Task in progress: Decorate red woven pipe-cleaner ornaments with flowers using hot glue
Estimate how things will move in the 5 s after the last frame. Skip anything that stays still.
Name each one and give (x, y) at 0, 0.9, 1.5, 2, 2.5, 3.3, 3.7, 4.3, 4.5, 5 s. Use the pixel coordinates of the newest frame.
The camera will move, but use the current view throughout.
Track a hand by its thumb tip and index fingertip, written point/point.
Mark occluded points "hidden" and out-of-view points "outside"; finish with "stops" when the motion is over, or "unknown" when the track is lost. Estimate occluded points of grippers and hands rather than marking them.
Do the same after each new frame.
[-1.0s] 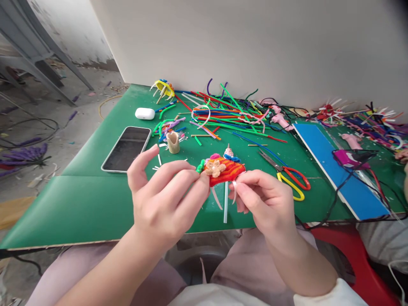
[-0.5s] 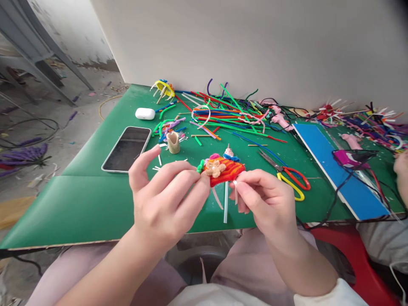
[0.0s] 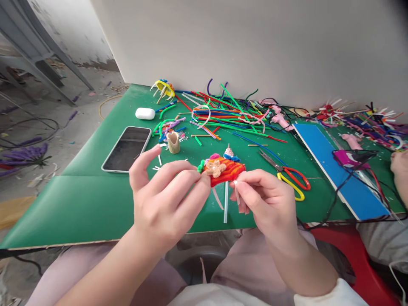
red woven ornament with flowers: (222, 169) (222, 169) (221, 168) (221, 167) (222, 167) (211, 160) (199, 151) (211, 156) (215, 159) (220, 164)
short white strip: (237, 193) (232, 191) (231, 190) (232, 187) (233, 184) (223, 182) (207, 169) (209, 183) (215, 186) (229, 187)
left hand: (208, 182)/(208, 188) (207, 180)/(207, 189) (205, 179)/(205, 188) (201, 177)/(203, 185) (203, 178)/(203, 187) (192, 173)/(194, 178) (181, 163)/(180, 166) (198, 159)/(192, 166) (205, 163)/(199, 170) (197, 169)/(193, 176)
right hand: (235, 185)/(234, 189) (232, 185)/(234, 189) (233, 185)/(234, 192) (229, 189)/(232, 195) (232, 189)/(235, 195) (225, 195)/(226, 200) (220, 192)/(221, 195) (228, 164)/(228, 164) (228, 164)/(230, 170) (235, 162)/(235, 168)

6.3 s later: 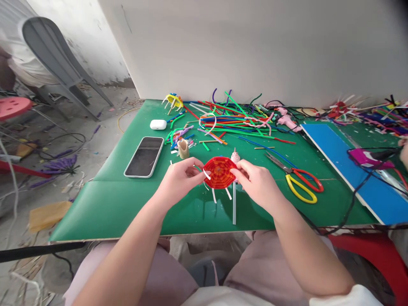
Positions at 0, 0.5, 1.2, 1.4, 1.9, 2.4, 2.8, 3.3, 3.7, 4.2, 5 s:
red woven ornament with flowers: (219, 173) (209, 169) (201, 166) (200, 171) (199, 178) (196, 179) (196, 178) (197, 180) stops
pink hot glue gun: (236, 160) (236, 160) (272, 208) (240, 226) (240, 222) (244, 225) (240, 228) (239, 233) (235, 233) (237, 231) (240, 231)
short white strip: (228, 193) (216, 188) (204, 194) (204, 201) (200, 214) (197, 214) (197, 213) (196, 215) (198, 218) stops
left hand: (207, 174)/(205, 172) (198, 169)/(196, 169) (182, 168)/(182, 167) (180, 172)/(181, 170) (173, 180)/(175, 182) (172, 180)/(174, 182) (166, 180)/(174, 183) (167, 183)/(174, 186) (171, 187)/(179, 190) stops
right hand: (233, 170)/(235, 176) (245, 174)/(246, 166) (265, 212)/(266, 194) (248, 218)/(250, 211) (248, 208)/(245, 209) (236, 219)/(241, 209) (233, 231)/(234, 213) (240, 219)/(233, 209) (240, 216)/(231, 206) (243, 213)/(232, 207) (238, 213)/(235, 213)

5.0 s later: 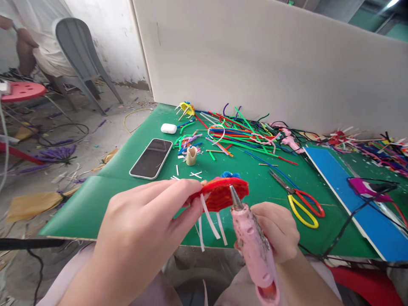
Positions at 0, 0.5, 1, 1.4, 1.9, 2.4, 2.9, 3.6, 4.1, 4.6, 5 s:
red woven ornament with flowers: (223, 192) (223, 192) (224, 192) (223, 192) (223, 192) (223, 192) (222, 192) (222, 191) (219, 190) (217, 189) (207, 184)
pink hot glue gun: (254, 248) (253, 247) (252, 247) (252, 246) (253, 246) (253, 246) (253, 244) (252, 244) (261, 243) (274, 236) (267, 191)
short white strip: (222, 229) (222, 229) (223, 230) (223, 230) (223, 230) (224, 230) (223, 229) (222, 228) (219, 227) (207, 218) (202, 215)
left hand: (198, 194)/(201, 199) (199, 194)/(204, 198) (197, 193)/(200, 199) (198, 194)/(203, 199) (200, 195)/(203, 200) (199, 193)/(202, 199) (198, 193)/(202, 198) (200, 193)/(201, 197) (195, 193)/(196, 194) (202, 198)/(198, 194) (188, 181)/(187, 181)
right hand: (248, 229)/(245, 228) (248, 227)/(245, 227) (249, 226)/(246, 228) (248, 227)/(245, 228) (248, 226)/(245, 227) (248, 226)/(244, 227) (249, 227)/(244, 226) (248, 229)/(243, 227) (248, 226)/(246, 222) (249, 226)/(252, 221) (251, 198)/(261, 195)

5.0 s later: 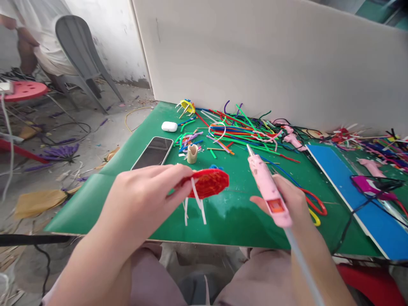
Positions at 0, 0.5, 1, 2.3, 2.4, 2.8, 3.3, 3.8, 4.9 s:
red woven ornament with flowers: (208, 182) (142, 139) (127, 139) (200, 175) (212, 175) (236, 176) (246, 188) (248, 190) (250, 190)
pink hot glue gun: (268, 189) (247, 180) stops
short white strip: (203, 212) hidden hidden (194, 210) (206, 206) (234, 197) (244, 204) (246, 207) (248, 206)
short white strip: (195, 173) (195, 173) (186, 175) (242, 202) (256, 209) (270, 199) (276, 202) (274, 205) (273, 205)
left hand: (188, 179)/(188, 179) (116, 146)/(111, 142) (99, 147)/(99, 142) (174, 174)/(177, 174) (188, 177)/(188, 177) (214, 189)/(224, 189) (227, 200)/(232, 198) (230, 205)/(235, 200) (230, 205)/(236, 202)
right hand: (253, 196)/(263, 193) (250, 189)/(251, 179) (194, 177)/(193, 175) (241, 189)/(241, 185) (249, 193)/(250, 192) (259, 203)/(260, 199) (261, 207)/(267, 212) (260, 206)/(262, 214) (258, 206)/(259, 214)

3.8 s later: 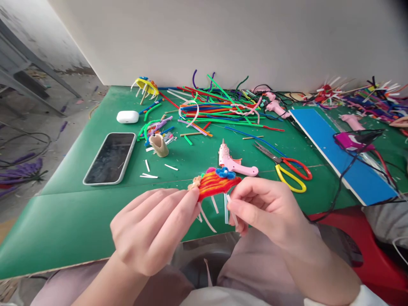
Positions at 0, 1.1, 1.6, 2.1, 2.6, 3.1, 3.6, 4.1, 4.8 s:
right hand: (228, 203)/(232, 211) (226, 203)/(231, 211) (227, 203)/(231, 210) (227, 200)/(228, 205) (229, 201)/(229, 207) (228, 202)/(230, 208) (228, 202)/(228, 206) stops

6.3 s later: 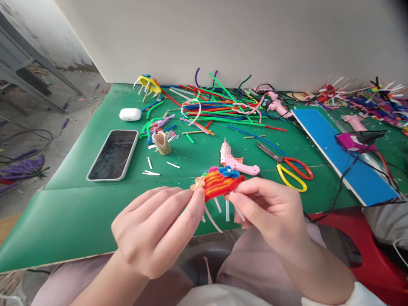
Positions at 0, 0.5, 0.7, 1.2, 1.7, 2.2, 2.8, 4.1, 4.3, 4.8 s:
red woven ornament with flowers: (221, 182) (220, 182) (220, 183) (220, 182) (220, 182) (219, 182) (218, 181) (213, 179) (212, 177) (213, 181)
short white strip: (217, 205) (218, 205) (218, 205) (218, 204) (218, 205) (216, 205) (215, 204) (209, 202) (207, 202) (211, 205)
short white strip: (240, 212) (240, 212) (240, 212) (240, 212) (240, 212) (239, 211) (237, 210) (224, 201) (223, 200) (227, 202)
left hand: (195, 206)/(205, 200) (196, 207)/(205, 202) (194, 208)/(203, 202) (196, 208)/(204, 201) (196, 206)/(204, 200) (196, 203)/(204, 199) (195, 203)/(203, 201) (190, 196)/(196, 197) (188, 195)/(194, 196) (191, 198)/(197, 196)
right hand: (229, 197)/(229, 203) (230, 197)/(230, 203) (229, 197)/(230, 203) (229, 199)/(230, 202) (229, 199)/(230, 202) (229, 200)/(229, 202) (229, 198)/(228, 203) (222, 202)/(222, 211) (225, 202)/(224, 210) (239, 190)/(229, 186)

